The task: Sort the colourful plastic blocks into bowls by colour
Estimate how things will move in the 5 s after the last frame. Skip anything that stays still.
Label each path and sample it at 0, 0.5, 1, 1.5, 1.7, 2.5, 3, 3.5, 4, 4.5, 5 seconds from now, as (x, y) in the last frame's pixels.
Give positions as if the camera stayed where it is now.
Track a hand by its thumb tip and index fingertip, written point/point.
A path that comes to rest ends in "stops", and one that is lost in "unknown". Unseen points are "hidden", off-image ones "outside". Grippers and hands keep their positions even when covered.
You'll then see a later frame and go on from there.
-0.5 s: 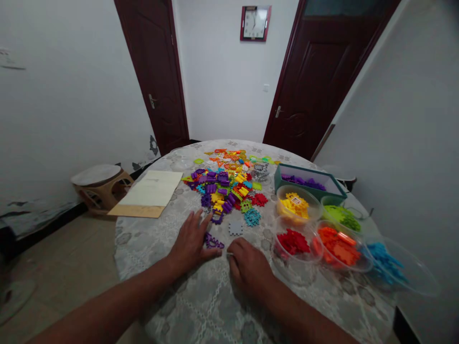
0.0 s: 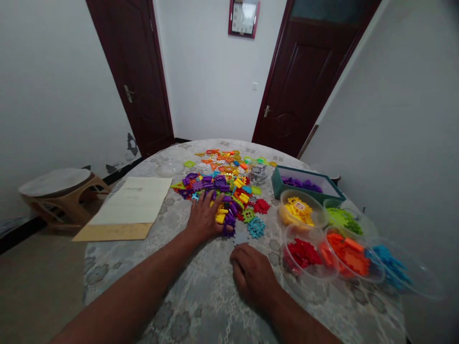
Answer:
green lattice block: hidden hidden hidden hidden hidden (231, 206) (251, 219) (272, 221) (350, 208) hidden hidden
purple gear block: hidden hidden hidden hidden hidden (238, 242) (246, 258) (247, 261) (245, 246) (244, 244) (251, 245)
small purple ridged block: hidden hidden hidden hidden hidden (245, 218) (244, 216) (243, 213) (242, 211) (236, 223) (237, 224)
yellow gear block: hidden hidden hidden hidden hidden (235, 221) (248, 234) (250, 236) (244, 224) stops
left hand: (229, 228)/(223, 196) (236, 220)/(226, 196) (228, 214)/(228, 199) (226, 214)/(229, 201) (224, 215)/(228, 203) (236, 216)/(234, 213) (252, 234)/(249, 226) (254, 237)/(252, 220) (244, 220)/(244, 215) stops
right hand: (237, 265)/(230, 265) (238, 263)/(231, 264) (238, 266)/(231, 266) (238, 265)/(232, 266) (239, 265)/(233, 266) (254, 260)/(245, 255) (274, 253)/(270, 235) (282, 241)/(271, 228) (364, 214)/(356, 202) (275, 250)/(269, 234) (263, 258)/(258, 240)

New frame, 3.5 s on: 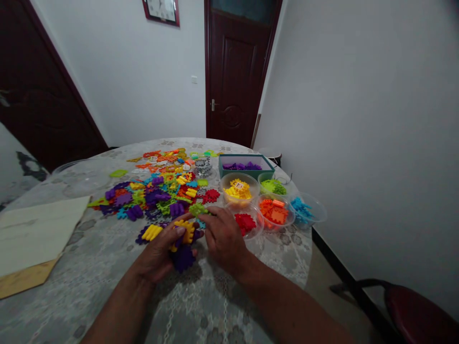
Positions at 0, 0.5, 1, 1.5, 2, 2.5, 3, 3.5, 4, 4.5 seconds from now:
green lattice block: (198, 209) (272, 179) hidden hidden hidden hidden hidden hidden hidden hidden
purple gear block: (183, 257) (182, 243) (181, 242) (184, 240) (243, 156) hidden hidden hidden hidden hidden
small purple ridged block: (176, 211) (175, 209) (170, 223) (171, 224) (180, 227) (183, 231) (186, 225) (234, 203) (246, 168) hidden
yellow gear block: (185, 231) (179, 222) (175, 221) (178, 222) (186, 226) (191, 229) (184, 233) (187, 227) (190, 230) (194, 230)
yellow ridged block: hidden hidden hidden (169, 238) (176, 241) (179, 244) (177, 239) (179, 239) (181, 240) (185, 240)
left hand: (187, 231)/(188, 216) (178, 218)/(179, 213) (172, 216)/(176, 213) (175, 218)/(176, 215) (181, 219)/(181, 217) (185, 220)/(188, 219) (184, 219)/(188, 219) (188, 225)/(189, 218) (189, 222)/(188, 220) (193, 224)/(197, 222)
right hand: (209, 225)/(198, 217) (280, 180)/(276, 173) (203, 236)/(198, 222) (194, 248)/(188, 233) (249, 162)/(248, 156) (188, 240)/(180, 217) (190, 235)/(184, 218) (236, 210)/(231, 204) (242, 171)/(239, 165) (198, 224)/(195, 219)

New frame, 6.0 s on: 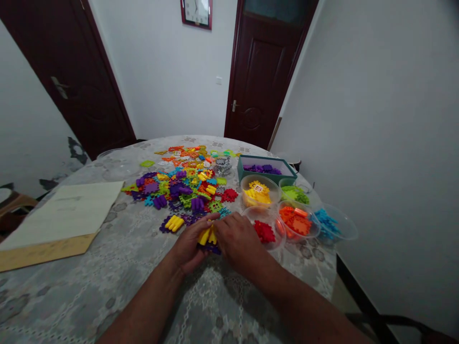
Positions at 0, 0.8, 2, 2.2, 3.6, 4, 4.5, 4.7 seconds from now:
yellow gear block: (212, 232) (267, 191) hidden hidden hidden hidden hidden hidden
purple open frame block: (211, 248) (211, 245) (242, 201) (257, 194) hidden hidden hidden hidden
purple ridged block: hidden (213, 230) (214, 223) (217, 223) (253, 177) hidden hidden hidden
yellow ridged block: (204, 236) (200, 233) (200, 229) (203, 229) (204, 228) (219, 223) (253, 195) (278, 191)
left hand: (214, 224)/(219, 215) (209, 220)/(216, 214) (213, 224)/(211, 212) (215, 224)/(214, 214) (202, 230)/(213, 214) (222, 230)/(216, 206) (231, 241)/(234, 219) (239, 258)/(249, 235)
right hand: (218, 235)/(215, 230) (280, 192)/(274, 186) (249, 203)/(244, 199) (262, 196)/(257, 193) (256, 179)/(253, 175) (247, 193)/(243, 190) (262, 197)/(255, 193) (283, 190)/(276, 185)

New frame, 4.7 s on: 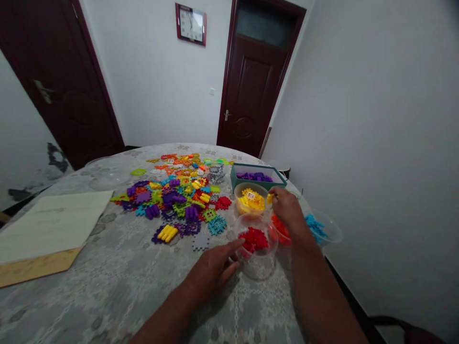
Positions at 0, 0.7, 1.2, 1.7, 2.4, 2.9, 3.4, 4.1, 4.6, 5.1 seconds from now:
left hand: (234, 265)/(244, 242) (233, 265)/(239, 234) (201, 232)/(194, 211) (198, 230)/(180, 198) (189, 219)/(185, 201) (188, 217)/(183, 204) (194, 219)/(185, 201) (186, 218)/(186, 206) (177, 222)/(179, 206) (176, 215)/(180, 211)
right hand: (275, 197)/(268, 193) (263, 207)/(256, 202) (232, 242)/(218, 238) (180, 318)/(185, 318) (166, 331)/(171, 318) (163, 329)/(168, 317) (164, 330)/(169, 315) (174, 323)/(174, 315) (178, 319)/(179, 316) (198, 294)/(181, 297)

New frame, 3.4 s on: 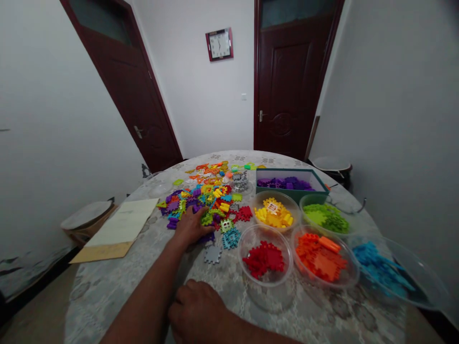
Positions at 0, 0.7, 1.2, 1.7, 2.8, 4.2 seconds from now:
green gear block: hidden hidden hidden (167, 221) (196, 236) (222, 249)
green window block: hidden hidden hidden hidden (202, 250) (219, 279)
purple ribbed block: hidden hidden hidden (184, 230) (212, 245) (224, 283)
left hand: (213, 228)/(207, 209) (205, 226)/(207, 214) (196, 229)/(199, 215) (180, 226)/(187, 222) (204, 237)/(215, 238) (219, 263)/(231, 268)
right hand: (169, 335)/(176, 321) (179, 331)/(180, 323) (182, 329)/(183, 326) (186, 315)/(167, 313) (217, 249)/(218, 249) (226, 240)/(225, 237)

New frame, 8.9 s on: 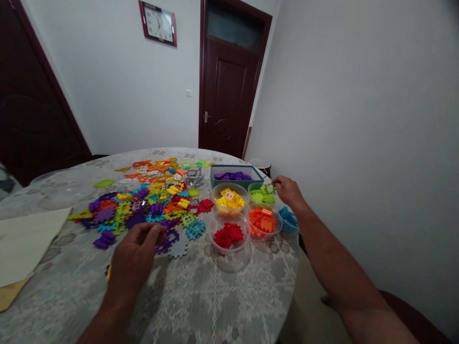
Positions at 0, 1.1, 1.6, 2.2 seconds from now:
left hand: (161, 226)/(161, 229) (147, 226)/(145, 229) stops
right hand: (277, 184)/(271, 183) (281, 200)/(277, 196) (278, 199)/(278, 197) (280, 192)/(279, 190)

